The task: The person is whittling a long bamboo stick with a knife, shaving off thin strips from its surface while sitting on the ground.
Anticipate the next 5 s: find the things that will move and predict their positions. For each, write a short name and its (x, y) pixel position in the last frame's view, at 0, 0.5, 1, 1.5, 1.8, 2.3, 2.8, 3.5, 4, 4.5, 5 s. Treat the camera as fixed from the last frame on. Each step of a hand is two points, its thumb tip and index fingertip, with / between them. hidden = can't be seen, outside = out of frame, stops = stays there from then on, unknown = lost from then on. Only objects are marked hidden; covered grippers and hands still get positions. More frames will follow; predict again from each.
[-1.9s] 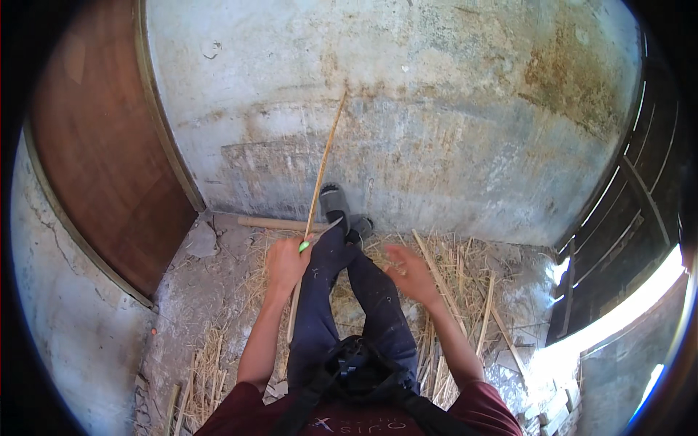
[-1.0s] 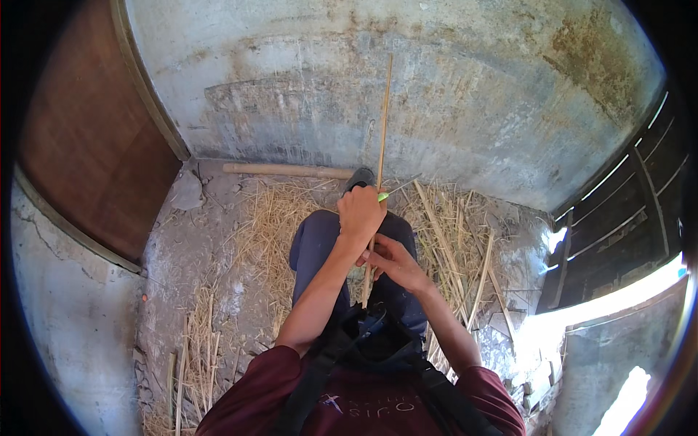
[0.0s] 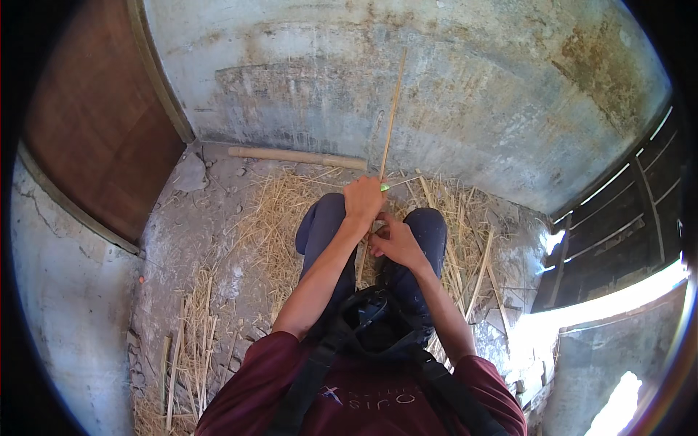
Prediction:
long thin bamboo stick: (383, 169) (394, 165) (430, 177) (425, 181) (441, 179) (431, 176) (418, 172) (441, 171) (426, 156) (409, 153) (431, 169)
knife with green handle: (389, 185) (398, 184) (430, 194) (428, 194) (442, 191) (433, 189) (419, 183) (443, 180) (422, 164) (401, 160) (435, 177)
left hand: (386, 183)/(374, 189) (395, 183)/(381, 189) (436, 195)/(422, 201) (429, 195)/(417, 200) (435, 190)/(427, 196) (433, 188)/(425, 195) (422, 183)/(414, 192) (444, 179)/(432, 187) (430, 163)/(416, 179) (415, 156)/(398, 174) (444, 180)/(428, 189)
right hand: (369, 236)/(373, 221) (378, 243)/(374, 232) (421, 245)/(412, 235) (444, 242)/(442, 235) (428, 329)/(431, 325) (401, 358)/(401, 357) (403, 353)/(402, 353) (465, 225)/(466, 214) (423, 329)/(422, 332) (387, 368)/(386, 371) (458, 314)/(454, 311)

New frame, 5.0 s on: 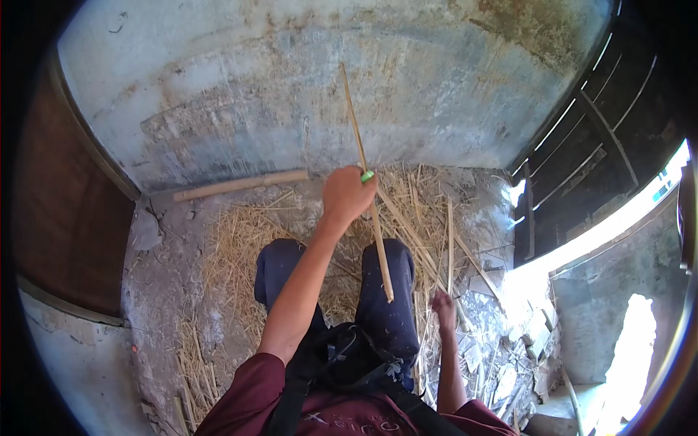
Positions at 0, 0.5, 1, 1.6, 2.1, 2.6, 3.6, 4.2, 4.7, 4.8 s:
long thin bamboo stick: (364, 167) (389, 172) (421, 162) (420, 135) (392, 120) (391, 117) (389, 109) (385, 120) (390, 124) (390, 123)
knife with green handle: (371, 174) (403, 179) (416, 190) (406, 171) (387, 169) (387, 161) (387, 168) (386, 175) (388, 176) (387, 180)
left hand: (380, 175)/(367, 189) (401, 186)/(386, 188) (423, 187)/(411, 183) (419, 175)/(409, 185) (401, 168)/(392, 176) (398, 165)/(387, 173) (395, 172)/(385, 178) (392, 176)/(384, 176) (397, 177)/(388, 180) (401, 180)/(390, 183)
right hand: (442, 297)/(438, 295) (415, 245)/(399, 240) (421, 246)/(410, 233) (411, 228)/(406, 212) (393, 216)/(391, 205) (392, 217)/(388, 202) (389, 219)/(388, 210) (383, 223)/(381, 212) (390, 215)/(388, 219) (393, 214)/(388, 219)

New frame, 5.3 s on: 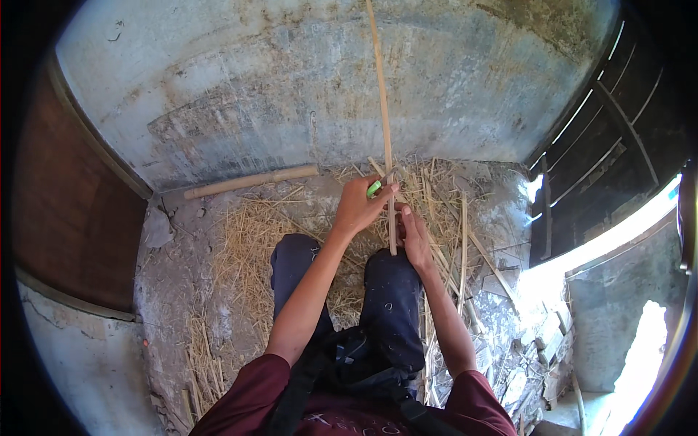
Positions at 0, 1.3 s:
long thin bamboo stick: (386, 129) (353, 124)
left hand: (397, 188)/(385, 192) (377, 180)/(367, 185)
right hand: (407, 207)/(389, 209) (378, 224)/(381, 220)

